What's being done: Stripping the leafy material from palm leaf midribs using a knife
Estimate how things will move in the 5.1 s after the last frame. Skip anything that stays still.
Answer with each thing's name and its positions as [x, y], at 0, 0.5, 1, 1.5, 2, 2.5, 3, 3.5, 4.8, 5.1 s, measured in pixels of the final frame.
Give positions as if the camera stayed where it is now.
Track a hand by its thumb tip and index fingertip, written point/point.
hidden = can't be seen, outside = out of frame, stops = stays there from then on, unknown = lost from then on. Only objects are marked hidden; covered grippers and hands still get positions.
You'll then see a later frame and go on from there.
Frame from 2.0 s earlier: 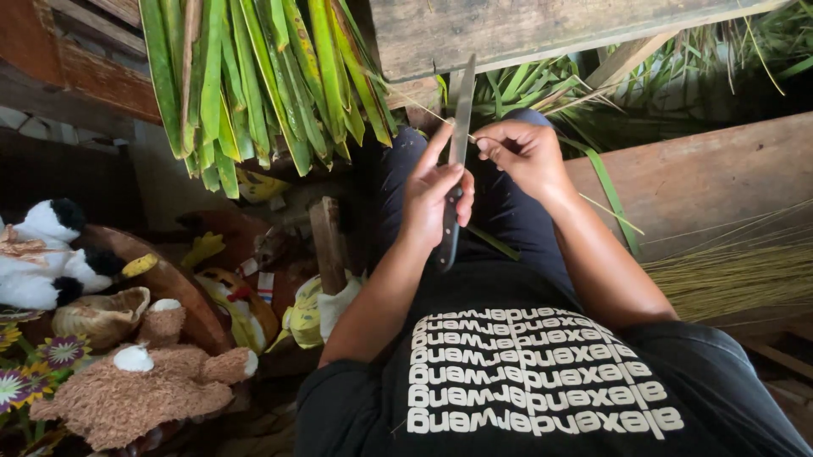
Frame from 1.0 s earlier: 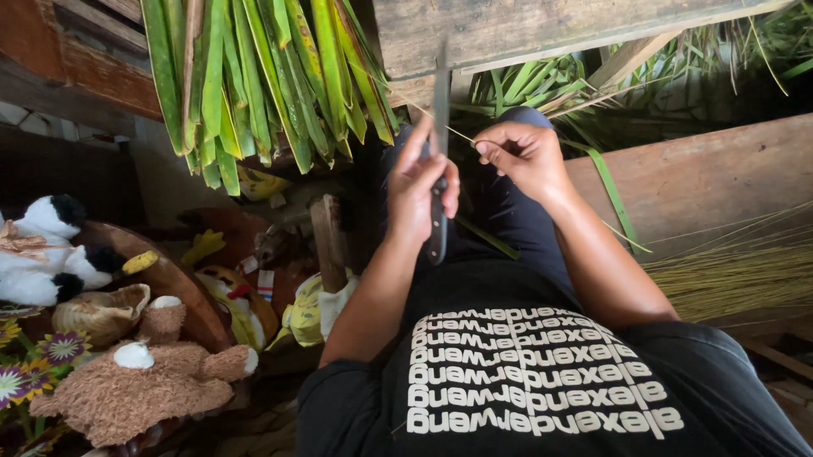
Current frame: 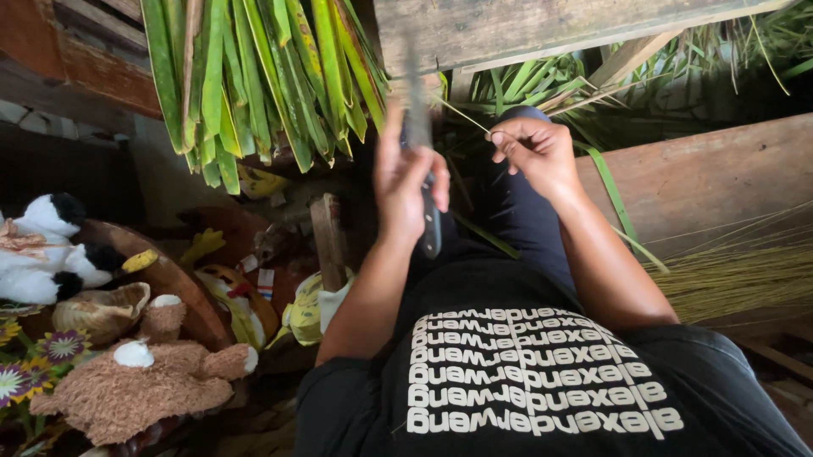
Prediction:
black-handled kitchen knife: [420, 140] [451, 150] [462, 152] [443, 146] [462, 149] [410, 126] [466, 146] [447, 139] [457, 142] [430, 128]
thin palm leaf midrib: [490, 132] [490, 136] [483, 137] [495, 131] [490, 136] [494, 135] [481, 120] [480, 123] [537, 128] [530, 126]
left hand: [427, 152]/[396, 107] [454, 160]/[441, 109] [465, 163]/[450, 115] [445, 156]/[423, 103] [464, 163]/[450, 112] [413, 138]/[387, 95] [467, 159]/[453, 107] [446, 149]/[433, 101] [458, 151]/[447, 102] [432, 136]/[415, 87]
right hand: [498, 140]/[492, 139] [495, 141]/[490, 142] [489, 144]/[485, 139] [504, 139]/[499, 136] [498, 140]/[492, 141] [502, 142]/[497, 140] [482, 127]/[481, 123] [485, 131]/[484, 126] [502, 119]/[502, 118] [506, 116]/[507, 117]

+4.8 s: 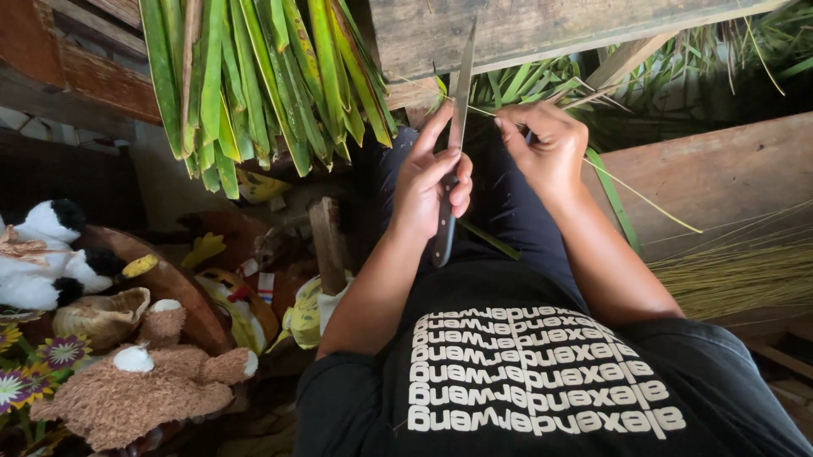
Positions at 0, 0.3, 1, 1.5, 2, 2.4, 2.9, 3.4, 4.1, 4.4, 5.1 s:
black-handled kitchen knife: [455, 143] [428, 129] [384, 121] [423, 127] [421, 137] [431, 128] [462, 146] [474, 153] [426, 131] [396, 124] [405, 118]
thin palm leaf midrib: [533, 129] [527, 127] [522, 119] [493, 131] [487, 132] [472, 128] [462, 118] [444, 103] [436, 104] [403, 94] [340, 86]
left hand: [455, 152]/[445, 103] [429, 137]/[412, 89] [387, 128]/[362, 85] [425, 141]/[405, 93] [424, 146]/[401, 101] [432, 143]/[412, 97] [462, 160]/[453, 112] [478, 165]/[470, 115] [430, 136]/[414, 96] [402, 133]/[378, 95] [413, 132]/[388, 92]
right hand: [499, 120]/[499, 120] [503, 117]/[504, 118] [513, 116]/[513, 116] [499, 141]/[497, 135] [493, 139]/[493, 139] [494, 143]/[494, 138] [494, 139]/[494, 139] [495, 138]/[493, 138] [497, 139]/[494, 139] [491, 137]/[488, 136] [440, 127]/[435, 127]

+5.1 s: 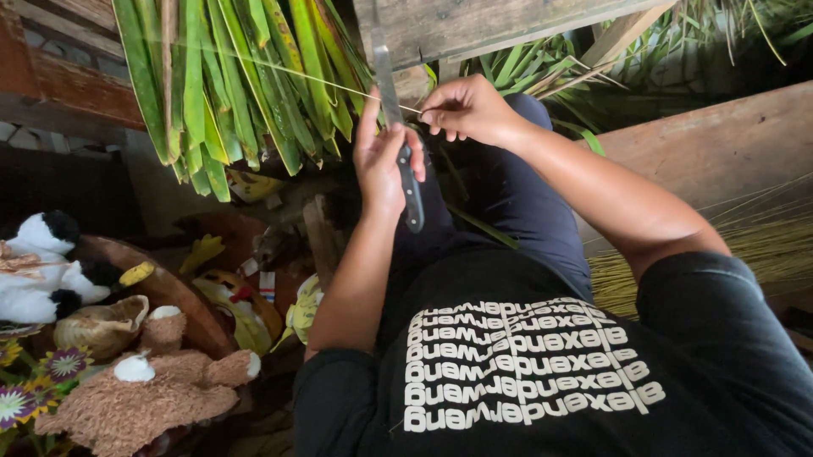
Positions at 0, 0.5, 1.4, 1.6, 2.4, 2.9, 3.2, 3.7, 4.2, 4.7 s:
black-handled kitchen knife: [393, 112] [405, 115] [439, 132] [405, 119] [412, 113] [455, 143] [439, 133] [452, 143] [453, 141] [420, 126]
thin palm leaf midrib: [324, 83] [356, 70] [362, 68] [347, 71] [341, 68] [354, 68] [353, 72] [350, 72] [356, 63] [360, 71]
left hand: [400, 126]/[374, 87] [410, 128]/[393, 86] [442, 144]/[435, 96] [410, 128]/[397, 86] [415, 130]/[405, 86] [455, 151]/[448, 106] [441, 142]/[436, 101] [456, 153]/[439, 103] [454, 152]/[447, 108] [418, 134]/[409, 102]
right hand: [428, 120]/[423, 120] [451, 113]/[445, 114] [454, 115]/[449, 115] [454, 118]/[449, 119] [472, 109]/[468, 84] [464, 126]/[462, 124] [464, 124]/[459, 122] [468, 123]/[465, 124] [468, 127]/[464, 128] [467, 133]/[462, 133]

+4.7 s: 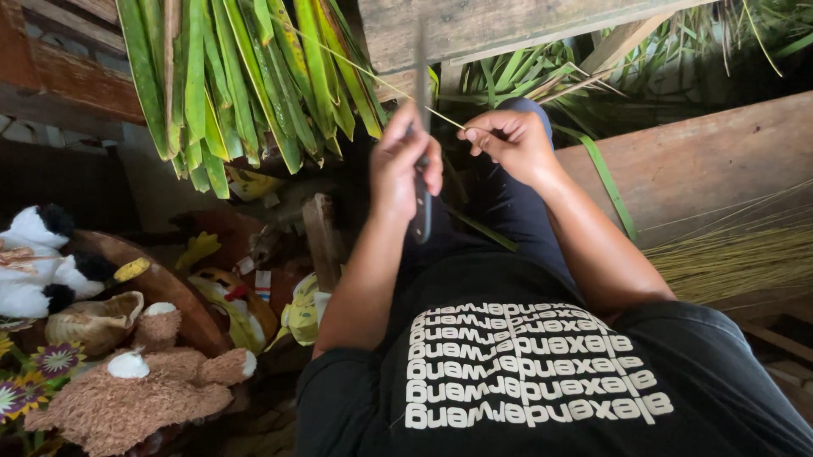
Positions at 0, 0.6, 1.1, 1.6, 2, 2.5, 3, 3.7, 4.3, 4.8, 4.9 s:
black-handled kitchen knife: [422, 127] [464, 148] [425, 123] [426, 120] [468, 148] [464, 142] [453, 126] [440, 126] [454, 138] [469, 155] [456, 147]
thin palm leaf midrib: [363, 71] [361, 63] [373, 73] [370, 69] [383, 58] [388, 53] [398, 46] [393, 59] [377, 64] [378, 81] [373, 81]
left hand: [420, 135]/[411, 103] [465, 156]/[452, 106] [424, 130]/[409, 94] [426, 128]/[408, 90] [470, 157]/[456, 107] [465, 151]/[457, 101] [456, 143]/[440, 95] [439, 132]/[436, 93] [459, 148]/[457, 111] [473, 162]/[467, 120] [456, 153]/[448, 113]

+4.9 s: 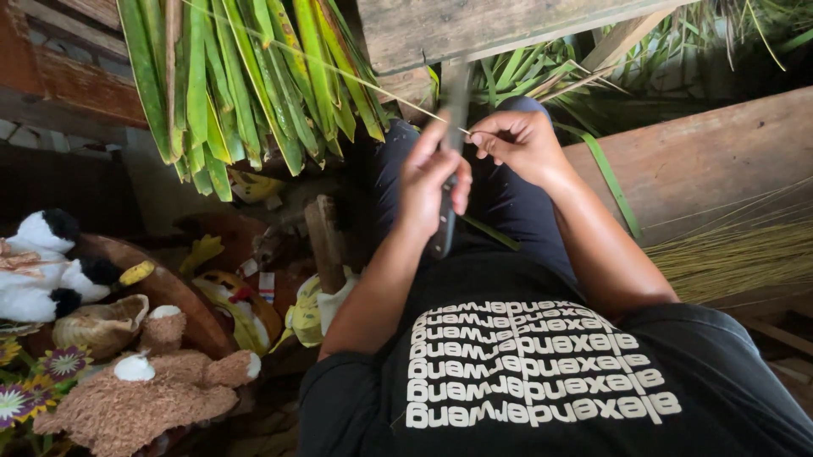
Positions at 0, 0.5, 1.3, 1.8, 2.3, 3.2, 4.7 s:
black-handled kitchen knife: [452, 147] [412, 131] [421, 135] [458, 154] [447, 146] [465, 156] [472, 154]
thin palm leaf midrib: [368, 84] [382, 86] [364, 90] [358, 97] [359, 95] [363, 95] [370, 91]
left hand: [453, 153]/[444, 114] [414, 135]/[398, 100] [424, 144]/[410, 106] [463, 161]/[454, 119] [451, 157]/[439, 115] [467, 163]/[462, 120] [474, 162]/[468, 115]

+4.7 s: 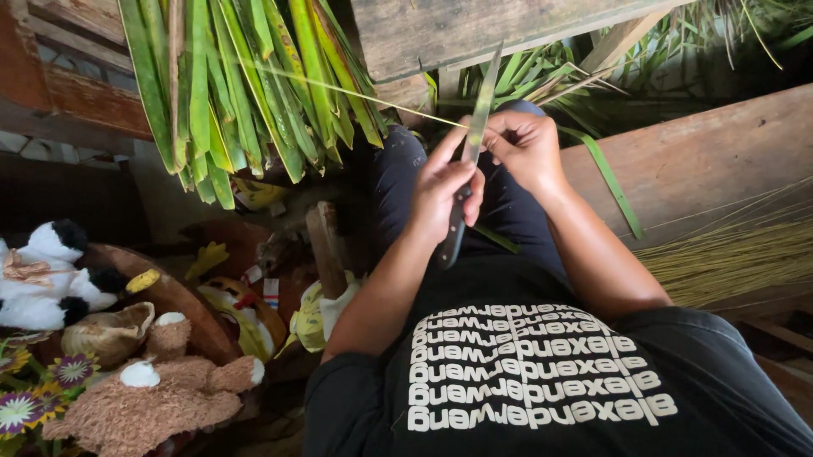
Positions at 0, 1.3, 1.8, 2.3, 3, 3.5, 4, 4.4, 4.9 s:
black-handled kitchen knife: [470, 157] [407, 134] [445, 149] [458, 152] [455, 150] [447, 147] [456, 149] [447, 146] [424, 138]
thin palm leaf midrib: [368, 98] [376, 106] [364, 98] [368, 92] [375, 81] [380, 90] [392, 99] [409, 100] [439, 123]
left hand: [472, 165]/[465, 120] [409, 137]/[404, 129] [448, 156]/[436, 114] [460, 157]/[454, 127] [458, 158]/[442, 115] [448, 152]/[446, 118] [458, 160]/[450, 123] [450, 153]/[442, 123] [426, 149]/[411, 113]

